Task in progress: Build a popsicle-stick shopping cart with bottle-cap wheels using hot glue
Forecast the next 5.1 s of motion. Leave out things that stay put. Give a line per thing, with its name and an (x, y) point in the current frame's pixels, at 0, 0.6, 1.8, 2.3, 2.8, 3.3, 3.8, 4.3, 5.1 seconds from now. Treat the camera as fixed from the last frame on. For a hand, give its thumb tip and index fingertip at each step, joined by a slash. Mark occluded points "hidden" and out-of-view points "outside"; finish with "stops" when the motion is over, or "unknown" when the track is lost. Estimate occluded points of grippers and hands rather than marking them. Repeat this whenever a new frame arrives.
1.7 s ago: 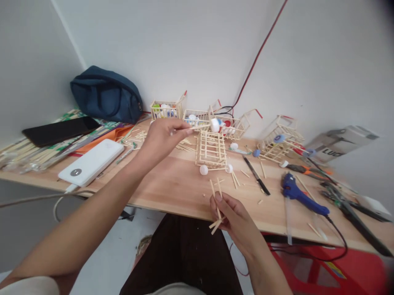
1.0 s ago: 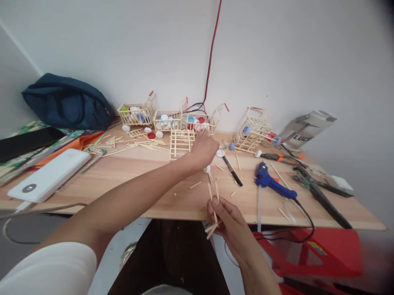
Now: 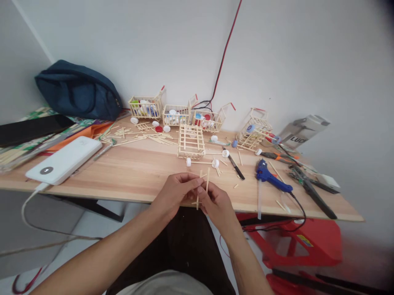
angled wooden stick piece: (198, 193) (193, 190) (186, 188) (186, 187) (188, 186) (192, 187) (196, 188) (200, 189) (199, 191)
angled wooden stick piece: (207, 185) (199, 192) (191, 186) (191, 186) (194, 185) (197, 186) (200, 188) (204, 191) (202, 194)
left hand: (205, 179)/(203, 185) (203, 187)/(202, 189) (195, 184)/(193, 186) (195, 182)/(192, 186) (198, 182)/(195, 187) (202, 183)/(200, 188) (207, 185)/(203, 191) (211, 187)/(208, 192) (210, 187)/(207, 193)
right hand: (199, 186)/(197, 195) (192, 192)/(195, 206) (210, 175)/(204, 171) (207, 175)/(204, 175) (211, 176)/(211, 179) (215, 176)/(214, 178) (205, 178)/(204, 181) (208, 179)/(205, 184) (205, 179)/(205, 185)

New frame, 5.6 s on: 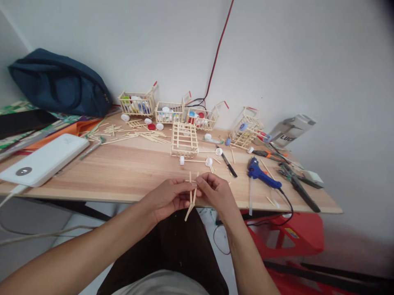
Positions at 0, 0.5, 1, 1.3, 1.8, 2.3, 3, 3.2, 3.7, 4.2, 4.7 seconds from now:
angled wooden stick piece: (191, 194) (191, 193) (191, 192) (191, 190) (191, 191) (190, 190) (188, 190) (188, 190) (189, 190) (189, 186) (186, 188)
angled wooden stick piece: (195, 198) (199, 195) (197, 193) (197, 192) (202, 191) (202, 190) (203, 183) (203, 183) (204, 179) (202, 171) (196, 181)
short wooden stick: (191, 180) (192, 179) (210, 171) (193, 181) (192, 179) (193, 177) (191, 172) (191, 172) hidden hidden hidden
left hand: (201, 188)/(199, 193) (200, 185)/(200, 189) (201, 185)/(197, 190) (204, 184)/(198, 190) (201, 180)/(197, 191) (200, 178)/(197, 187) (192, 176)/(197, 181) (192, 175)/(197, 180) (192, 176)/(197, 179) (191, 173)/(196, 176) (193, 171)/(194, 182)
right hand: (197, 179)/(197, 185) (197, 176)/(199, 184) (213, 172)/(212, 180) (200, 177)/(201, 185) (197, 176)/(201, 187) (197, 175)/(198, 181) (195, 173)/(192, 177) (195, 172)/(192, 177) (195, 173)/(193, 179) (194, 173)/(194, 178) (194, 172)/(190, 173)

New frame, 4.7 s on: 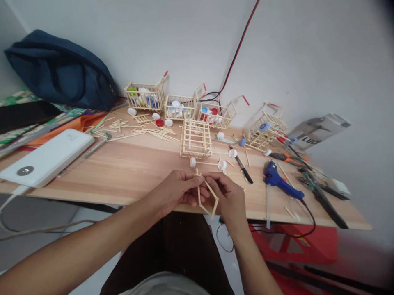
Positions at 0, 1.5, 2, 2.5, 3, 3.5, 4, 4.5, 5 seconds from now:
angled wooden stick piece: (199, 198) (185, 188) (175, 186) (176, 186) (184, 195) (185, 194) (163, 173) (158, 185) (166, 172)
angled wooden stick piece: (215, 197) (192, 178) (205, 187) (196, 188) stops
short wooden stick: hidden hidden (197, 181) (213, 179) (195, 178) (195, 176) (194, 173) (186, 175) (186, 183)
left hand: (208, 179)/(208, 191) (195, 184)/(191, 194) (186, 179)/(184, 184) (189, 178)/(187, 183) (198, 184)/(196, 191) (196, 182)/(193, 184) (170, 168)/(166, 173) (167, 168)/(167, 165) (190, 187)/(186, 187)
right hand: (208, 179)/(203, 178) (199, 182)/(193, 178) (207, 182)/(198, 178) (218, 182)/(214, 181) (201, 180)/(199, 180) (199, 180)/(198, 179) (199, 177)/(197, 176) (191, 179)/(191, 178) (193, 187)/(192, 187)

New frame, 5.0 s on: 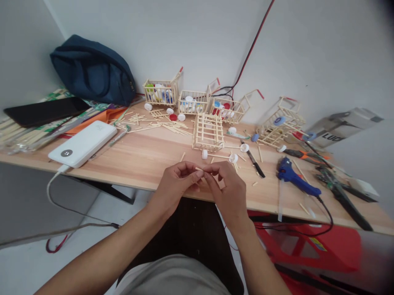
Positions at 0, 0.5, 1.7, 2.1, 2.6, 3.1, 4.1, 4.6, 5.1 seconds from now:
angled wooden stick piece: (182, 158) (182, 158) (196, 183) (198, 183) (206, 183) (208, 186) (203, 184) stops
short wooden stick: (200, 170) (205, 165) (209, 168) (208, 170) (211, 171) (214, 172) (209, 170) (209, 170) (225, 170)
left hand: (204, 172)/(200, 173) (176, 164)/(172, 166) (212, 177)/(206, 171) (213, 178)/(207, 173) (216, 175)/(208, 177) (218, 176)/(210, 177) (211, 173)/(207, 175) stops
right hand: (206, 173)/(205, 173) (210, 171)/(210, 171) (217, 174)/(214, 171) (215, 175)/(209, 172) (219, 177)/(211, 174) (220, 176)/(214, 175) (216, 174)/(210, 171) (217, 173)/(211, 171) (231, 172)/(227, 173)

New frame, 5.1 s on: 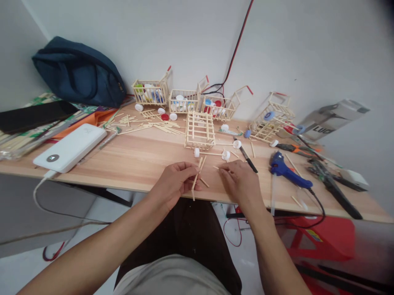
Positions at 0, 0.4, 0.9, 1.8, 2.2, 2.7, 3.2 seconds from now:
blue hot glue gun: (284, 170) (284, 170) (284, 170) (337, 168) (255, 189) (248, 191) (245, 190)
left hand: (202, 170)/(197, 172) (201, 170)/(197, 172) (202, 170)/(197, 171) (203, 170)/(198, 171) (209, 170)/(205, 174) (210, 174)/(204, 172) (210, 173)/(202, 172)
right hand: (222, 169)/(219, 170) (242, 168)/(236, 163) (299, 182)/(298, 172) (309, 173)/(305, 174) (245, 202)/(238, 203) (238, 200)/(233, 212) (233, 198)/(232, 212)

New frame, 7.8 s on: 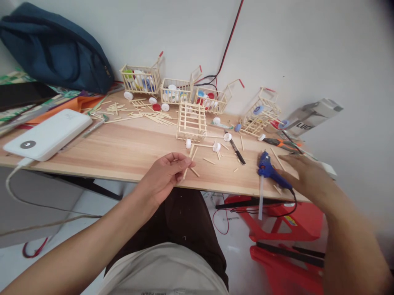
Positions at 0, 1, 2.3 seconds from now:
short wooden stick: (209, 161) (199, 157) (194, 158)

